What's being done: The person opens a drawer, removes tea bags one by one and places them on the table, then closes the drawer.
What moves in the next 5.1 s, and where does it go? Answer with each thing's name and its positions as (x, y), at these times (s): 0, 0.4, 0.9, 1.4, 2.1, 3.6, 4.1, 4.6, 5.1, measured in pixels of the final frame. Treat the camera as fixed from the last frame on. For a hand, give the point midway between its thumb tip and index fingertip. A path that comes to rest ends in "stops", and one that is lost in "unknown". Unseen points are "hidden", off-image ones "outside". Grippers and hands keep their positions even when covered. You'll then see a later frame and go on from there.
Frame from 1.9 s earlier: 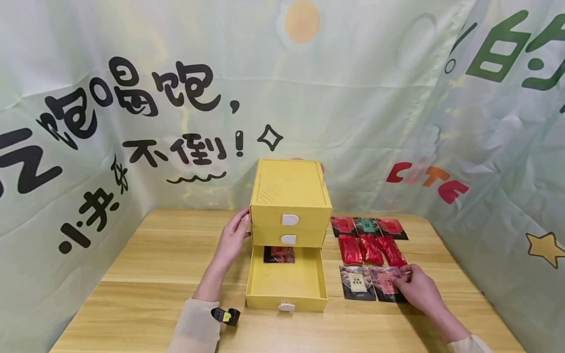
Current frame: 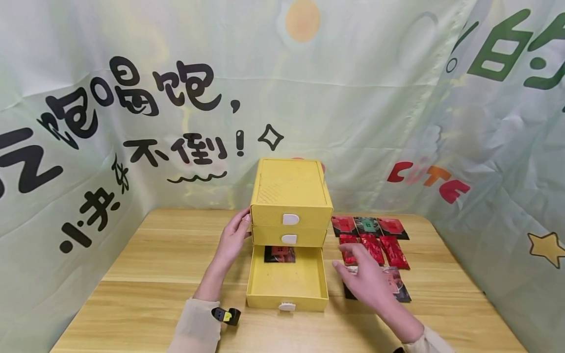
dark tea bag with red label: (280, 254) (280, 254) (280, 254) (276, 254) (276, 254) (278, 263) (279, 264) (282, 267) (285, 273)
right hand: (341, 256) (314, 266) (290, 274) (283, 272) (281, 268) (287, 272) (288, 272) (293, 272) (294, 273)

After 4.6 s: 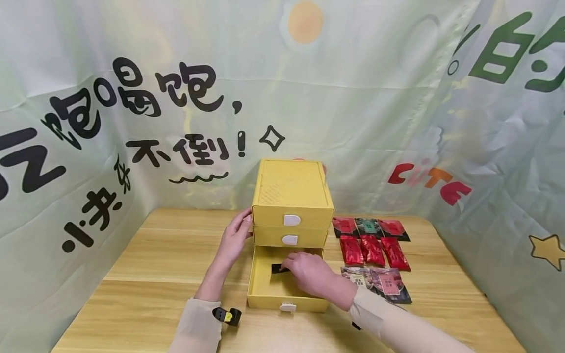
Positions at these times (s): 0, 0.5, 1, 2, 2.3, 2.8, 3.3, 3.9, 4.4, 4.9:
dark tea bag with red label: (282, 268) (285, 274) (290, 274) (314, 274) (326, 273) (349, 270) (373, 271) (396, 272) (414, 275) (426, 277)
right hand: (294, 272) (295, 274) (300, 277) (328, 278) (341, 279) (366, 277) (388, 280) (412, 280) (429, 282) (442, 285)

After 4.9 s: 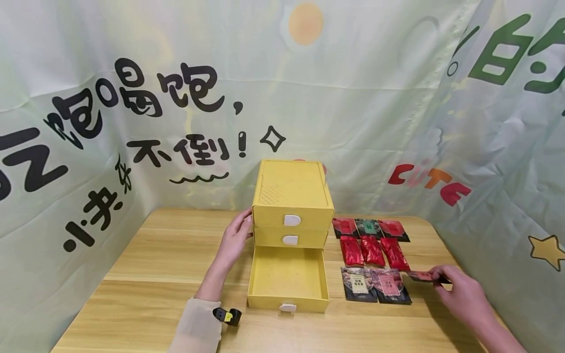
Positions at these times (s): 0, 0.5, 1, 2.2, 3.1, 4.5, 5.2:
right hand: (442, 285) (439, 289) (436, 285) (430, 294) (374, 260) (294, 307) (282, 332)

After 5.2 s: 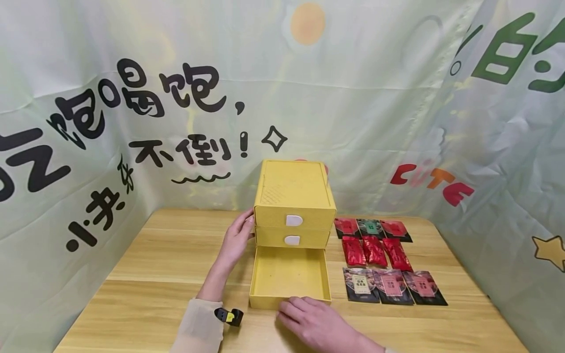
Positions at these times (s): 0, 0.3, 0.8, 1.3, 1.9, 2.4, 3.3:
yellow drawer with white handle: (290, 279) (290, 279) (289, 276) (290, 271) (290, 268) (291, 262) (290, 254)
right hand: (284, 332) (287, 320) (290, 311) (294, 301) (294, 295) (296, 283) (297, 266)

